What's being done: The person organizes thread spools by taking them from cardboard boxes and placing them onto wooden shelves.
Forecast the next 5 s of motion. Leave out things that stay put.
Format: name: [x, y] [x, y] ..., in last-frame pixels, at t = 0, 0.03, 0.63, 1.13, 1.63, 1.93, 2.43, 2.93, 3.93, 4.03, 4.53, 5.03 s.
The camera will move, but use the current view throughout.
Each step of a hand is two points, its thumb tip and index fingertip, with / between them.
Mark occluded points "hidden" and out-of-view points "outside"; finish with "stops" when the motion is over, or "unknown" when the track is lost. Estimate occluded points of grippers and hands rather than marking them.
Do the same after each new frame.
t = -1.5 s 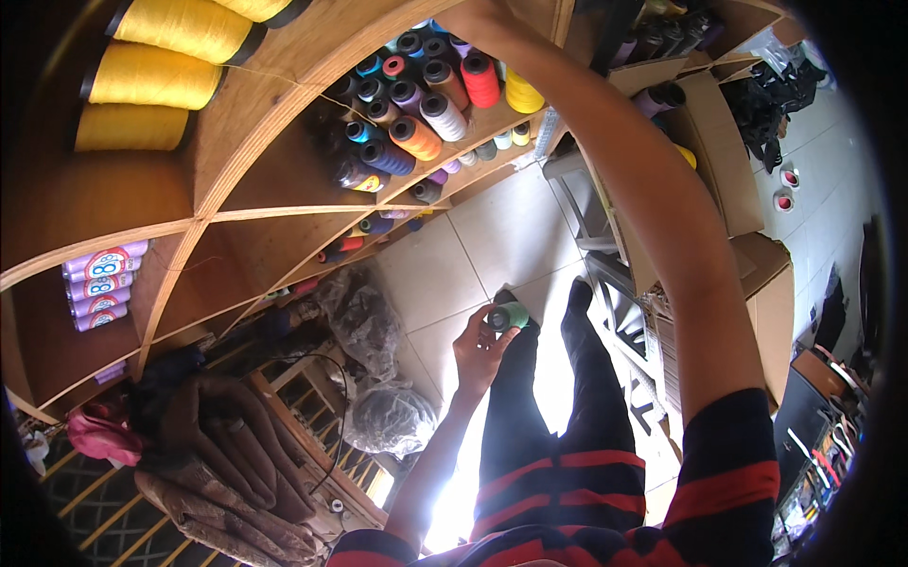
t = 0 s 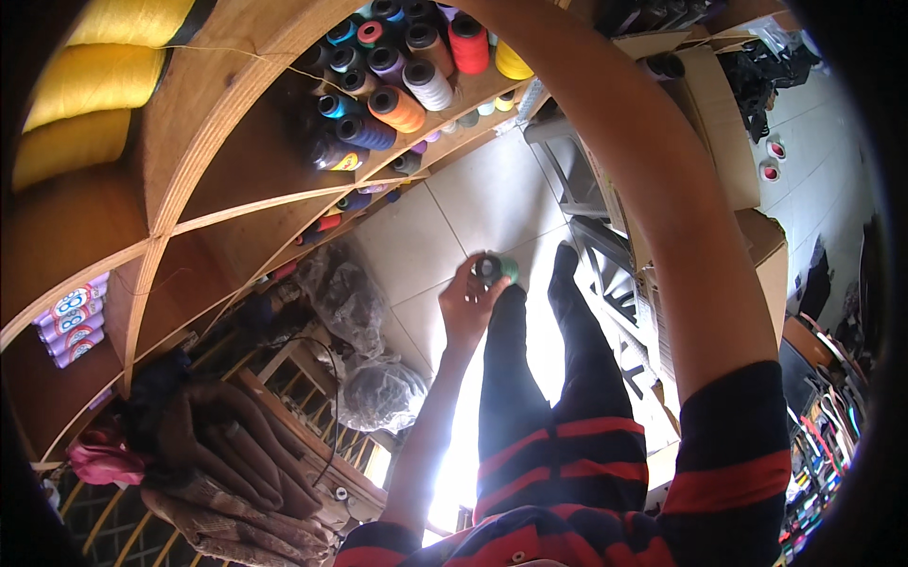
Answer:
green thread spool: [495, 269] [495, 260] [488, 127] [462, 75] [475, 96] [462, 82] stops
turquoise thread spool: hidden hidden hidden hidden hidden [690, 310] [690, 310] [690, 310] [690, 310] [690, 310] [669, 315] [710, 318]
white thread spool: hidden hidden hidden hidden hidden hidden hidden hidden hidden hidden [662, 272] [697, 278]
shiny maroon thread spool: hidden hidden hidden hidden hidden hidden [711, 266] [711, 266] [711, 266] [711, 266] [733, 322] [748, 352]
dark red thread spool: hidden hidden hidden hidden hidden hidden [732, 288] [732, 288] hidden hidden hidden [735, 346]
left hand: [508, 278]/[483, 254] [507, 268]/[482, 243] [508, 138]/[471, 111] [476, 79]/[443, 48] [461, 90]/[443, 75] [459, 87]/[429, 70] [487, 131]/[463, 119] [506, 302]/[494, 302] [680, 305]/[674, 282] [676, 310]/[665, 286] [659, 321]/[657, 282] [710, 321]/[683, 279]
right hand: outside outside outside outside [424, 28]/outside [607, 255]/[608, 232] [686, 382]/[695, 365] [663, 410]/[673, 397] [672, 275]/[683, 249] [679, 280]/[690, 253] [711, 334]/[709, 315] [730, 365]/[719, 338]

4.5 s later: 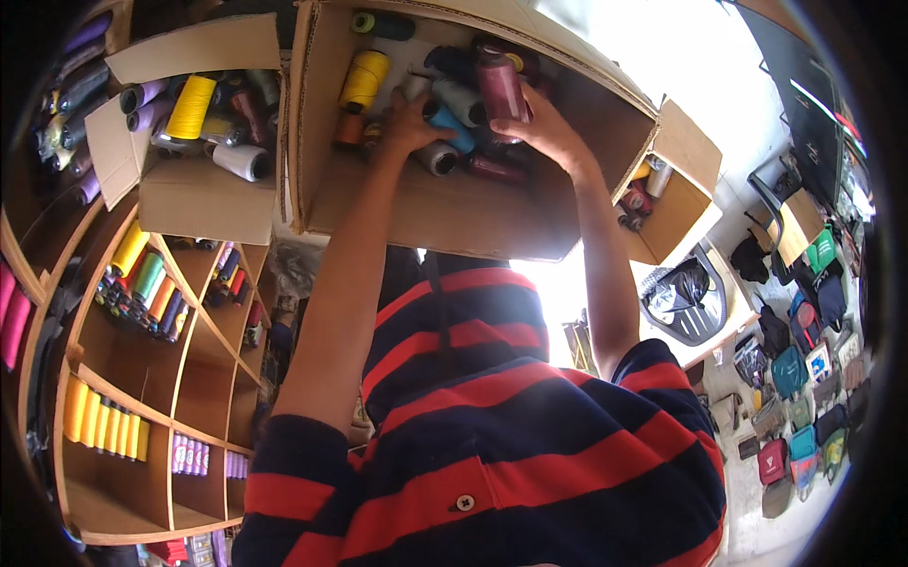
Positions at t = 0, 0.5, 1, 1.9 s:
turquoise thread spool: [451, 128] [449, 123] [341, 269] [300, 451]
white thread spool: [416, 89] [406, 89] [311, 211] [280, 423]
shiny maroon thread spool: [501, 91] [533, 130] [543, 295] [257, 425]
dark red thread spool: hidden [493, 143] [481, 248] [262, 417]
left hand: [454, 137]/[429, 96] [458, 122]/[413, 94] [337, 265]/[343, 223] [301, 437]/[291, 424]
right hand: [490, 124]/[497, 87] [539, 155]/[516, 117] [622, 304]/[561, 180] [273, 415]/[254, 396]

